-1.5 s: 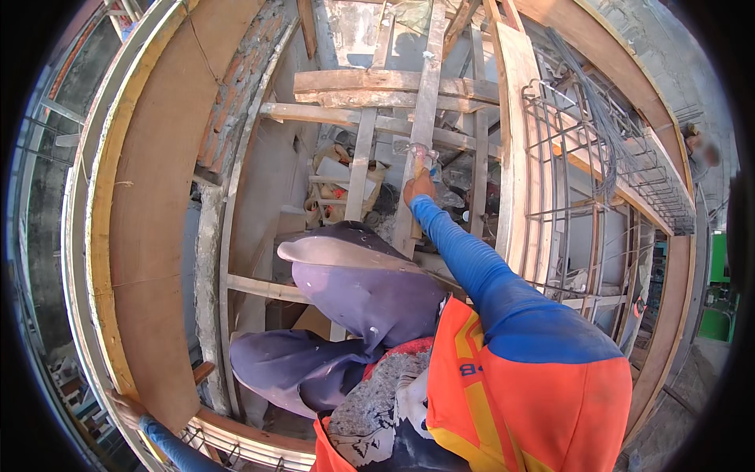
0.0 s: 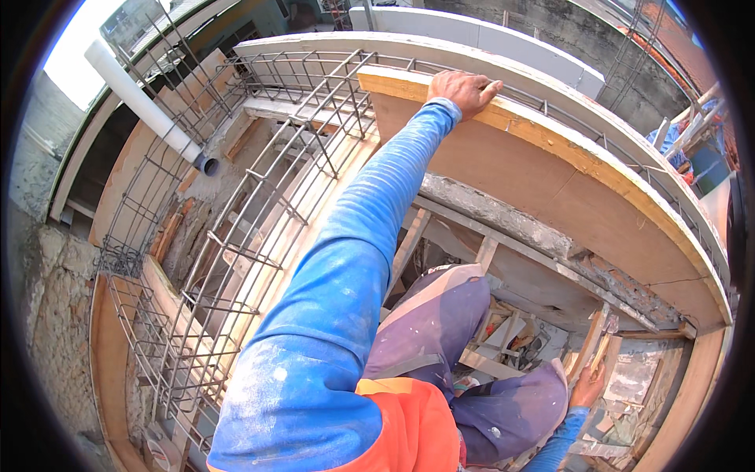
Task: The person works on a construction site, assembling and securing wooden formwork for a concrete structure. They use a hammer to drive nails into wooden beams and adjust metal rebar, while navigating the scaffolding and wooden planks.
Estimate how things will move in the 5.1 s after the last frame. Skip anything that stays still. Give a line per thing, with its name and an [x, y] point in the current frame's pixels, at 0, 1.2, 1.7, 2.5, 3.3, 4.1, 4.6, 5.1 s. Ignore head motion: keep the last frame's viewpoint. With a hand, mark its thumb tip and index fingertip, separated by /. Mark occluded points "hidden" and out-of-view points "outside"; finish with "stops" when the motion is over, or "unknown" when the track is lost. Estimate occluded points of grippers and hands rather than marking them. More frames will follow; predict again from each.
claw hammer with wooden handle: [597, 358] [393, 223] [386, 279] [479, 221] hidden hidden hidden hidden
left hand: [499, 86]/[481, 89] [404, 207]/[404, 208] [399, 274]/[392, 267] [511, 226]/[514, 213] [506, 218]/[508, 208] [527, 121]/[533, 99] [489, 113]/[493, 83] [487, 142]/[492, 118]
right hand: [591, 362]/[597, 356] [519, 152]/[534, 115] [534, 135]/[548, 105] [532, 135]/[551, 109] [512, 134]/[532, 116] unknown

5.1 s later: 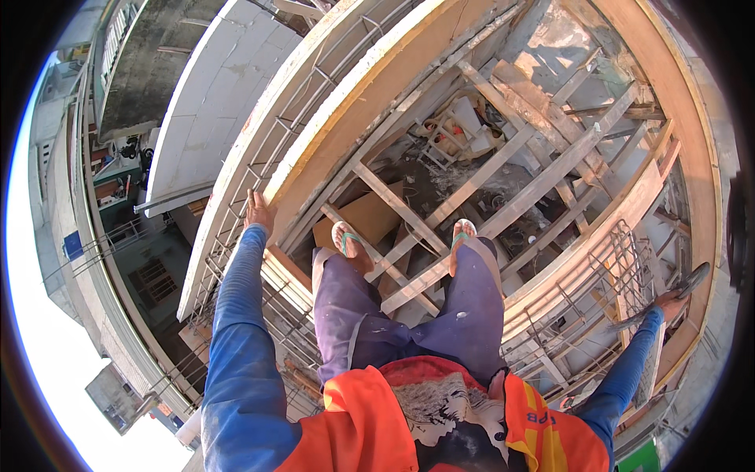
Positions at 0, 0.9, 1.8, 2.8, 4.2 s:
bundle of grey tie wire: [670, 297] [474, 324] [286, 224] [198, 233] [197, 233]
left hand: [274, 206]/[257, 191] [292, 218]/[293, 196] [218, 211]/[254, 223] [169, 265]/[198, 247] [175, 240]/[191, 233]
right hand: [681, 287]/[686, 291] [477, 350]/[504, 334] [310, 244]/[329, 222] [183, 287]/[204, 257] [177, 273]/[191, 236]

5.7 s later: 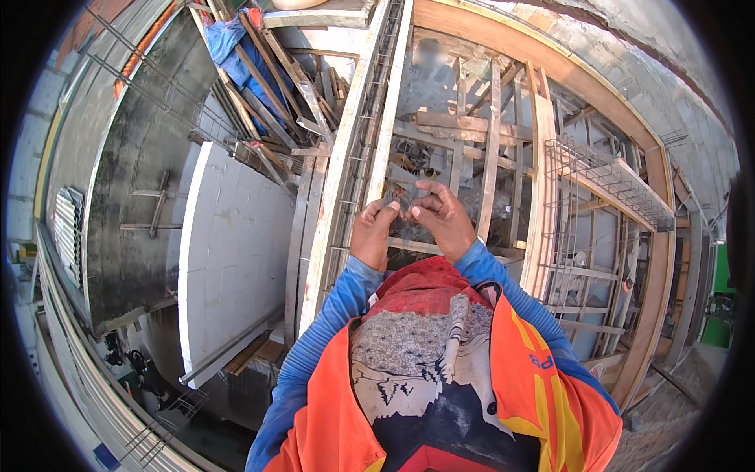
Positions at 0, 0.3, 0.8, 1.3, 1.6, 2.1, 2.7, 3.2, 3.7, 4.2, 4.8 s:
bundle of grey tie wire: [399, 203] [408, 198] [473, 192] [522, 186] [532, 229] [466, 179] [455, 200] [490, 205] [584, 239] [560, 251] [566, 251]
single strand of tie wire: hidden hidden [563, 205] [603, 224] [642, 240] [554, 215] [464, 196] hidden hidden hidden hidden
left hand: [394, 204]/[399, 208] [414, 209]/[408, 203] [480, 205]/[468, 190] [521, 175]/[515, 184] [533, 199]/[528, 199] [476, 173]/[473, 178] [467, 193]/[452, 189] [505, 250]/[507, 233] [541, 269]/[557, 256] [411, 253]/[413, 239] [423, 252]/[422, 243]
right hand: [416, 210]/[418, 187] [425, 207]/[424, 188] [585, 218]/[586, 199] [624, 237]/[625, 220] [665, 218]/[666, 199] [700, 221]/[709, 218] [476, 199]/[481, 188] [509, 211]/[507, 215] [577, 257]/[581, 261] [542, 257]/[544, 263] [556, 259]/[554, 267]

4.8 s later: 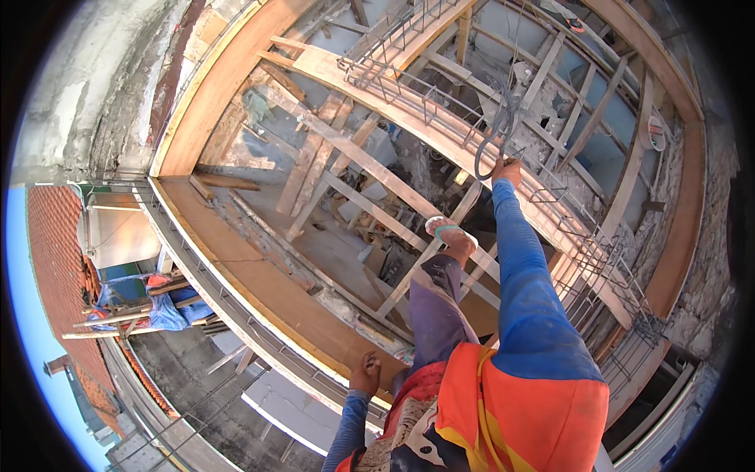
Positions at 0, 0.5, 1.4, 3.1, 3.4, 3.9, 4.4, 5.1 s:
single strand of tie wire: hidden hidden hidden hidden [220, 444] [235, 453] [266, 464] [212, 428]
left hand: [379, 362]/[373, 352] [376, 360]/[371, 351] [373, 357]/[368, 348] [148, 432]/[148, 423] [199, 451]/[209, 448] [246, 461]/[258, 453] [172, 447]/[174, 447] [168, 443]/[176, 447]
right hand: [499, 156]/[508, 162] [491, 166]/[506, 169] [510, 179]/[516, 188] [328, 434]/[336, 425] [239, 447]/[211, 412] [216, 456]/[223, 437] [308, 470]/[300, 451] [266, 440]/[280, 426]

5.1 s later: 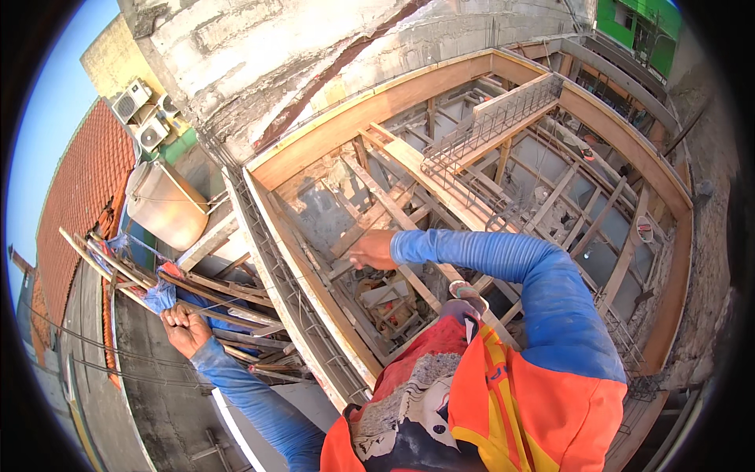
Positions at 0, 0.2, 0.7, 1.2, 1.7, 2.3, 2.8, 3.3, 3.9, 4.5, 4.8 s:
single strand of tie wire: [269, 283] [227, 312] hidden hidden hidden hidden hidden hidden hidden [261, 342] [253, 350]
left hand: [160, 319]/[167, 327] [146, 341]/[152, 350] [130, 340]/[130, 339] [123, 353]/[127, 356] [134, 365]/[135, 354] [238, 347]/[244, 340] [232, 341]/[235, 338] [172, 337]/[176, 331] [145, 359]/[141, 344] [163, 385]/[160, 374] [211, 367]/[213, 361]
right hand: [348, 266]/[356, 271] [296, 260]/[304, 273] [323, 223]/[324, 233] [336, 242]/[337, 252] [334, 260]/[327, 260] [344, 326]/[333, 327] [337, 305]/[335, 301] [328, 286]/[331, 290] [348, 370]/[358, 371] [324, 328]/[336, 339] [347, 319]/[328, 292]

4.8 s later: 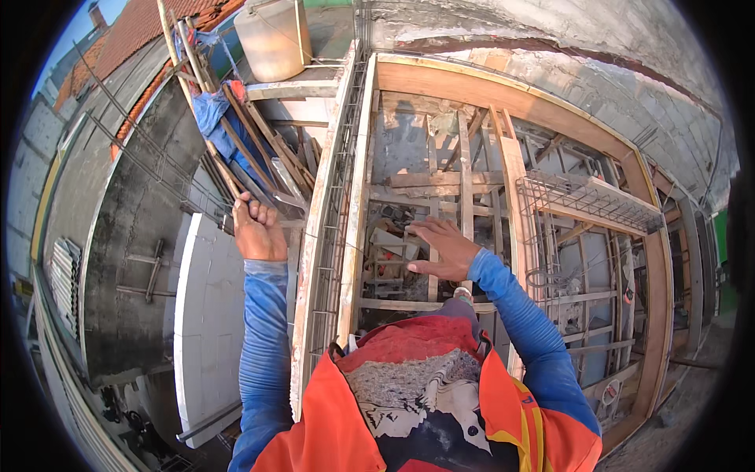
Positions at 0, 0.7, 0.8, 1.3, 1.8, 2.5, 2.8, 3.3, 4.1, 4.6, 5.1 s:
single strand of tie wire: [295, 217] [272, 332] [278, 328] [307, 323] [305, 333] [304, 325] [309, 324] [307, 326] [299, 328] [302, 329] [315, 333]
left hand: [239, 201]/[247, 197] [272, 343]/[266, 338] [279, 339]/[279, 336] [301, 334]/[305, 331] [300, 347]/[304, 345] [304, 338]/[307, 333] [303, 339]/[306, 334] [304, 338]/[306, 333] [310, 328]/[317, 324] [302, 337]/[299, 326] [305, 332]/[301, 330]
right hand: [409, 265]/[411, 226] [277, 325]/[282, 326] [282, 322]/[284, 318] [308, 315]/[310, 311] [308, 314]/[311, 314] [304, 326]/[306, 321] [312, 313]/[317, 304] [309, 325]/[312, 321] [304, 323]/[311, 330] [306, 329]/[307, 337] [325, 341]/[331, 345]

